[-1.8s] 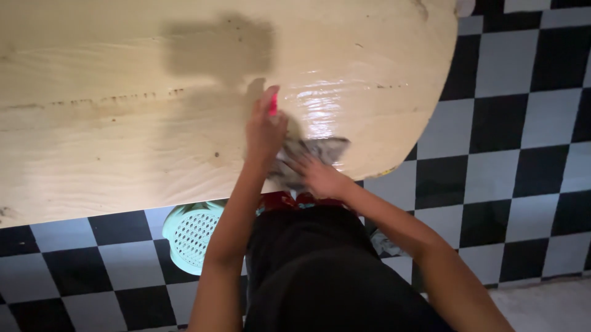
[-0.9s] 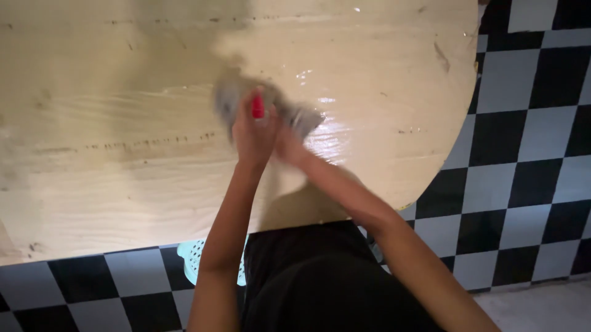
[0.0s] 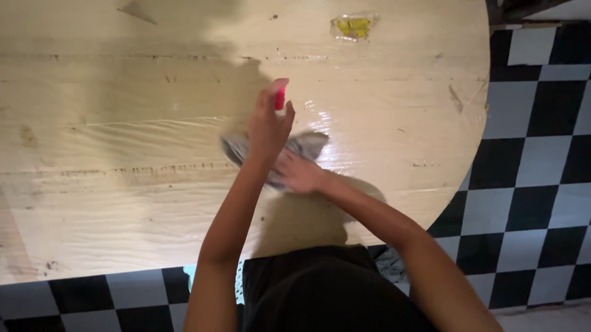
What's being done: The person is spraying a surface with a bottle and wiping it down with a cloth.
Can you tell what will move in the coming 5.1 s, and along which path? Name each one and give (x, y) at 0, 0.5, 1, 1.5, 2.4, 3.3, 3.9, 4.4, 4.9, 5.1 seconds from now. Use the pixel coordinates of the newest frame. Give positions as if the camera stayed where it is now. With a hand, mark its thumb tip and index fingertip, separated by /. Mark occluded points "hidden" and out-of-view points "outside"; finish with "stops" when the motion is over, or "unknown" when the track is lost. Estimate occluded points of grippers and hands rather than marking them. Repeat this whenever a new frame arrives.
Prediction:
small spray bottle with pink top: (279, 102) (283, 50) (234, 30) outside (282, 22) (348, 34) (359, 42) (375, 62) (354, 55) (353, 50)
gray patterned wiping cloth: (279, 157) (304, 156) outside outside (458, 0) outside (455, 31) (400, 131) (437, 8) outside
left hand: (289, 103)/(282, 81) (292, 54)/(287, 27) (249, 27)/(231, 0) (297, 3)/outside (290, 25)/outside (357, 40)/(359, 9) (368, 46)/(373, 12) (381, 67)/(387, 44) (362, 59)/(363, 35) (360, 53)/(362, 27)
right hand: (284, 180)/(272, 168) (312, 184)/(306, 178) outside outside (435, 10)/outside (412, 17)/outside (432, 47)/(442, 27) (383, 159)/(380, 139) (416, 16)/outside outside

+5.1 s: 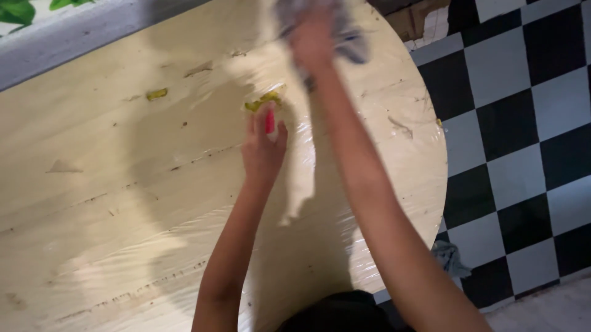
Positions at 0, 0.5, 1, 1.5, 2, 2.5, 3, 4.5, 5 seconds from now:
small spray bottle with pink top: (271, 125) (265, 136) (298, 142) (256, 177) (317, 198) (304, 224) (289, 246) (293, 292) (342, 294)
gray patterned wiping cloth: (319, 32) (383, 49) (331, 199) (277, 136) (422, 121) (339, 153) (409, 167) (278, 236) (419, 185)
left hand: (281, 123)/(269, 105) (275, 133)/(265, 117) (301, 144)/(300, 124) (267, 171)/(254, 156) (320, 199)/(324, 185) (311, 219)/(308, 206) (294, 240)/(289, 230) (302, 288)/(295, 277) (346, 292)/(346, 278)
right hand: (299, 44)/(302, 19) (356, 59)/(368, 38) (334, 212)/(335, 192) (280, 161)/(278, 142) (405, 139)/(410, 123) (329, 176)/(331, 158) (387, 187)/(384, 168) (290, 257)/(290, 238) (416, 200)/(419, 182)

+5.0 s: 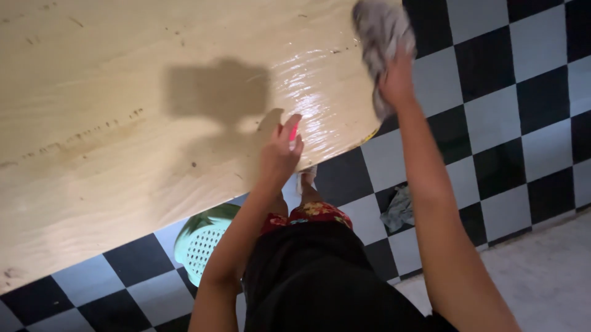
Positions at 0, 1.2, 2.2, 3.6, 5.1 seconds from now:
small spray bottle with pink top: (293, 136) (284, 134) (118, 201) (74, 143) outside
gray patterned wiping cloth: (384, 51) outside (229, 128) (194, 183) (226, 142)
left hand: (297, 136)/(296, 114) (292, 133)/(281, 116) (130, 186)/(95, 188) (90, 127)/(51, 124) outside
right hand: (381, 74)/(383, 45) (384, 7)/outside (244, 119)/(231, 93) (191, 193)/(171, 183) (221, 146)/(229, 127)

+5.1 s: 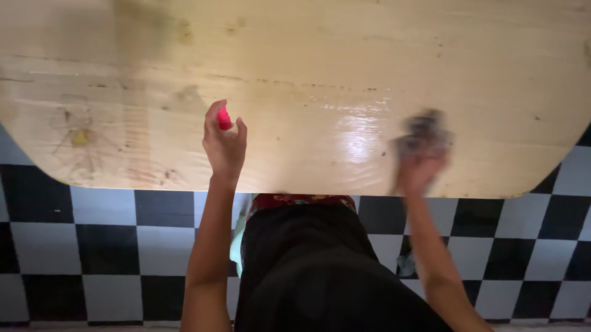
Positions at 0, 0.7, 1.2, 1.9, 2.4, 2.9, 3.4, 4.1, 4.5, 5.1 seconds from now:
small spray bottle with pink top: (226, 124) (178, 138) (176, 151) (141, 67) (36, 72) (14, 81) outside outside outside (29, 206)
gray patterned wiping cloth: (422, 148) (377, 115) (256, 36) (357, 29) (157, 151) outside (107, 16) (105, 127) (72, 18) (211, 99)
left hand: (240, 118)/(221, 101) (191, 131)/(166, 118) (189, 141)/(161, 133) (151, 63)/(124, 45) (55, 65)/(15, 47) (34, 73)/outside (11, 74)/outside outside (14, 146)/outside (40, 191)/outside
right hand: (415, 149)/(433, 137) (379, 129)/(376, 116) (258, 48)/(262, 22) (346, 38)/(359, 19) (155, 160)/(141, 151) outside (109, 25)/(99, 7) (106, 138)/(93, 140) (73, 41)/(58, 32) (222, 125)/(200, 110)

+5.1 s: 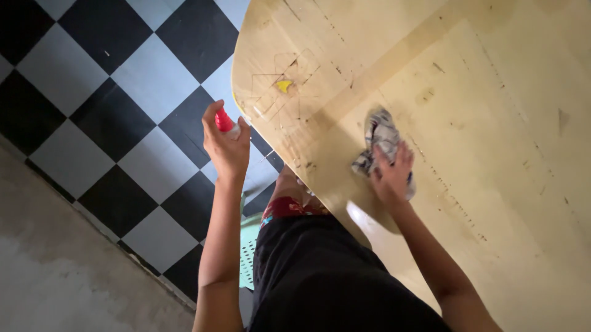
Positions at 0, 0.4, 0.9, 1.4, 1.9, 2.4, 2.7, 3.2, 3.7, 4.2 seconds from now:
small spray bottle with pink top: (227, 124) (228, 147) (288, 122) (275, 46) outside outside outside outside outside outside
gray patterned wiping cloth: (382, 152) (268, 128) (389, 227) (396, 229) (314, 5) (424, 212) (376, 279) (394, 77) outside outside
left hand: (240, 118)/(219, 104) (243, 138)/(221, 126) (300, 121)/(287, 101) (295, 50)/(281, 20) outside outside outside outside outside outside
right hand: (367, 171)/(367, 151) (264, 150)/(251, 132) (379, 241)/(390, 231) (380, 233)/(399, 222) (303, 24)/outside (425, 212)/(435, 221) (379, 271)/(381, 284) (399, 88)/(422, 71) outside outside

